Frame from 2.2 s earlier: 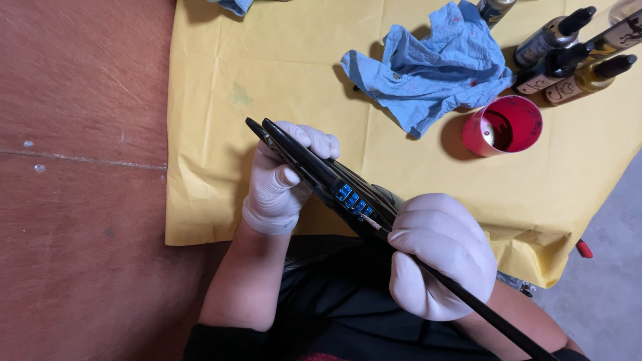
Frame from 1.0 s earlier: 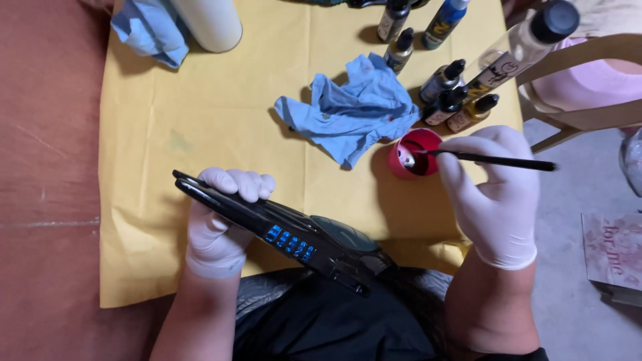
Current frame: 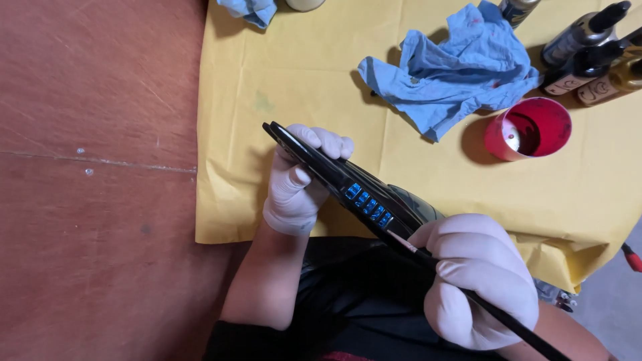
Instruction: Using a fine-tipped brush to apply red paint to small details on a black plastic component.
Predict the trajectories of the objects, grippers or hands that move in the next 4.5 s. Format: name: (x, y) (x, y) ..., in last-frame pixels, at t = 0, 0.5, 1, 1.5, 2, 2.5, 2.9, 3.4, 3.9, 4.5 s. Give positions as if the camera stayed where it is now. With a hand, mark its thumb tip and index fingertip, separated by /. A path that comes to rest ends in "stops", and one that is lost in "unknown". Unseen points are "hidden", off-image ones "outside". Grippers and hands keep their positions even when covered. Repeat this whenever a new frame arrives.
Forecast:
black fine-tipped paintbrush: (480, 301) (463, 299) (462, 298) (458, 299) (457, 299) (455, 300) (455, 299) (453, 298) (455, 300) (468, 301)
right hand: (445, 290)/(451, 273) (419, 279)/(427, 261) (414, 273)/(420, 256) (411, 271)/(416, 255) (409, 270)/(415, 255) (410, 270)/(413, 254) (409, 268)/(414, 255) (408, 270)/(414, 254) (409, 273)/(416, 256) (425, 278)/(429, 264)

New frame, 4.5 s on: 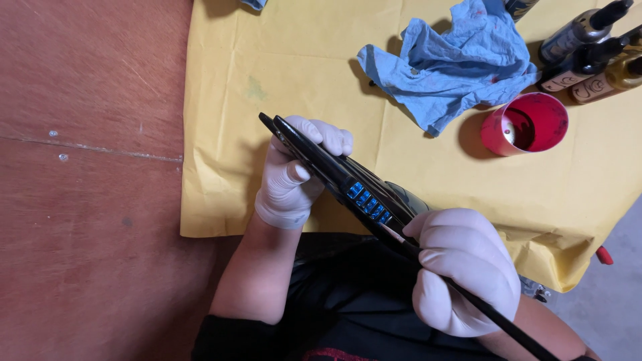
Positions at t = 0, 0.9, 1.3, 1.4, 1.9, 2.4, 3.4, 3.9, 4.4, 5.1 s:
black fine-tipped paintbrush: (469, 297) outside (598, 131) (589, 136) (513, 296) (488, 294) (481, 296) (476, 296) stops
right hand: (426, 274)/(430, 259) (631, 142)/(628, 138) (551, 120)/(549, 116) (546, 123)/(544, 120) (488, 277)/(498, 272) (445, 274)/(449, 259) (428, 272)/(433, 254) stops

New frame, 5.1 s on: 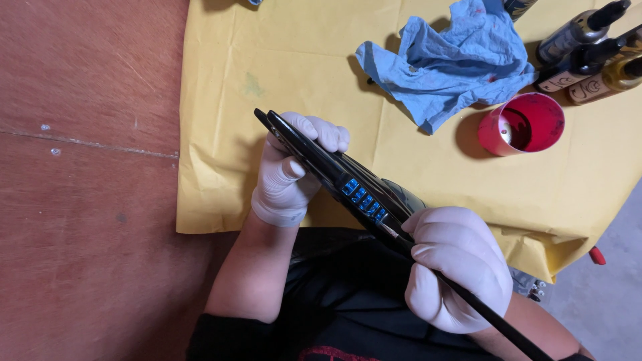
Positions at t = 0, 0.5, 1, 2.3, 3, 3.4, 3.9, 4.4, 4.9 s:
black fine-tipped paintbrush: (467, 295) (469, 296) (469, 295) outside (575, 137) (579, 243) (503, 301) (498, 300) (491, 301)
right hand: (418, 268)/(423, 253) (418, 270)/(424, 254) (419, 271)/(424, 254) (622, 158)/(629, 155) (531, 122)/(539, 117) (551, 236)/(565, 229) (451, 281)/(457, 265) (432, 267)/(440, 256) (426, 269)/(431, 255)

